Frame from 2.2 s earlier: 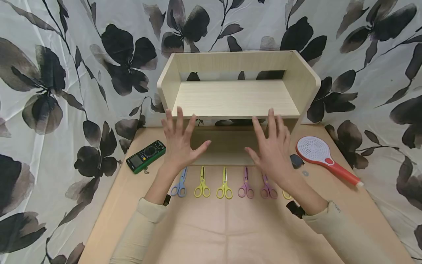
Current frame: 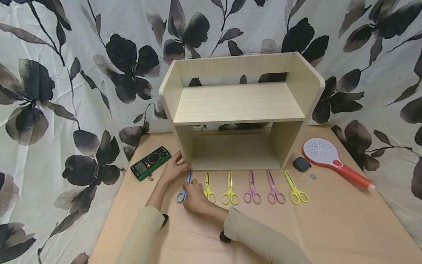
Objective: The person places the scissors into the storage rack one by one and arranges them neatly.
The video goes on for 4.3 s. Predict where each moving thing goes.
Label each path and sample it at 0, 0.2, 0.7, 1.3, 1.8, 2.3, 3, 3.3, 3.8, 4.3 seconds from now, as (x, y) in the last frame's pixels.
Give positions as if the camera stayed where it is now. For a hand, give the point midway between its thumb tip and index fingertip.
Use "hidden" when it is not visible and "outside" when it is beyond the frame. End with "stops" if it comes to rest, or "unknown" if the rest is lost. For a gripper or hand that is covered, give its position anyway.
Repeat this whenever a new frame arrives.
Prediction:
blue scissors: (185, 189) (185, 189) (187, 189) (190, 191) (195, 189) (192, 149) (186, 108) stops
right hand: (183, 197) (183, 196) (186, 196) (188, 199) (195, 198) (193, 159) (184, 113) (183, 113) (185, 115) (187, 118)

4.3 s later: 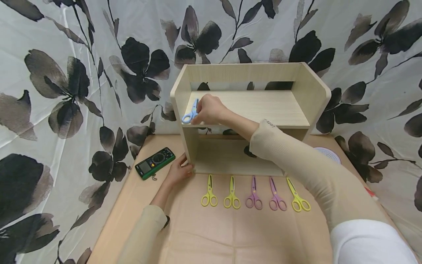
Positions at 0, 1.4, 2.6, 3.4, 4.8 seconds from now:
yellow scissors: (210, 193) (210, 193) (212, 194) (211, 193) (214, 184)
right hand: (194, 120) (207, 175) (213, 199) (211, 197) (213, 192)

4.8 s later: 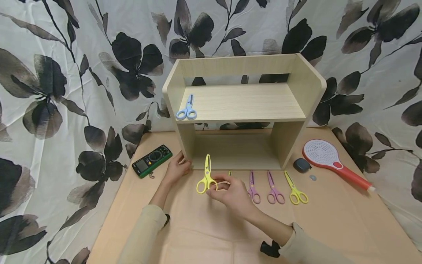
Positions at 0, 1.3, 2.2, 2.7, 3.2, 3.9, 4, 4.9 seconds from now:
yellow scissors: (207, 178) (210, 105) (207, 108) stops
right hand: (207, 187) (208, 110) (206, 115) (209, 116) (210, 117) (215, 116) (218, 122) (231, 187)

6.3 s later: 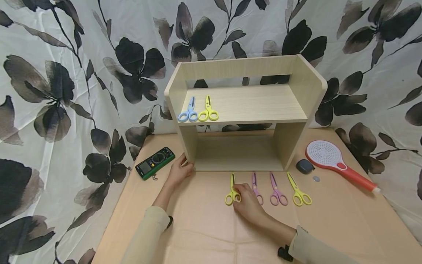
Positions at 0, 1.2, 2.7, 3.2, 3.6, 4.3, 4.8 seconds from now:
yellow scissors: (233, 191) (233, 190) (233, 127) (232, 106) (229, 108) stops
right hand: (233, 197) (235, 197) (235, 137) (231, 113) stops

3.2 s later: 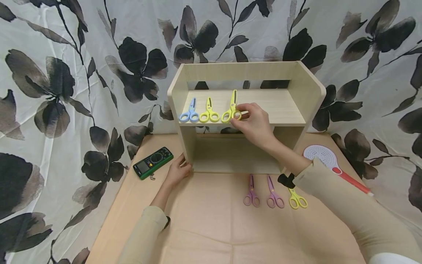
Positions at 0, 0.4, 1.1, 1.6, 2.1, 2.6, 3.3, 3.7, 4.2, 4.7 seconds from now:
right hand: (233, 115) (230, 113) (230, 114) (231, 115) (232, 115) (252, 135) (256, 185) (254, 197) stops

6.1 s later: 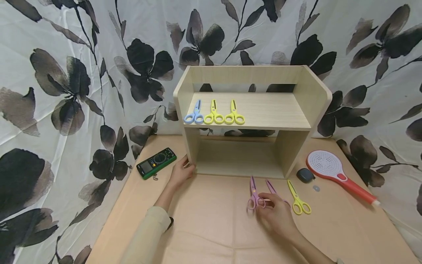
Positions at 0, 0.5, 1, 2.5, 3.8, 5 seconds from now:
pink scissors: (255, 196) (257, 183) (261, 137) (254, 111) stops
right hand: (257, 204) (260, 192) (266, 147) (256, 114) (256, 117) (283, 184)

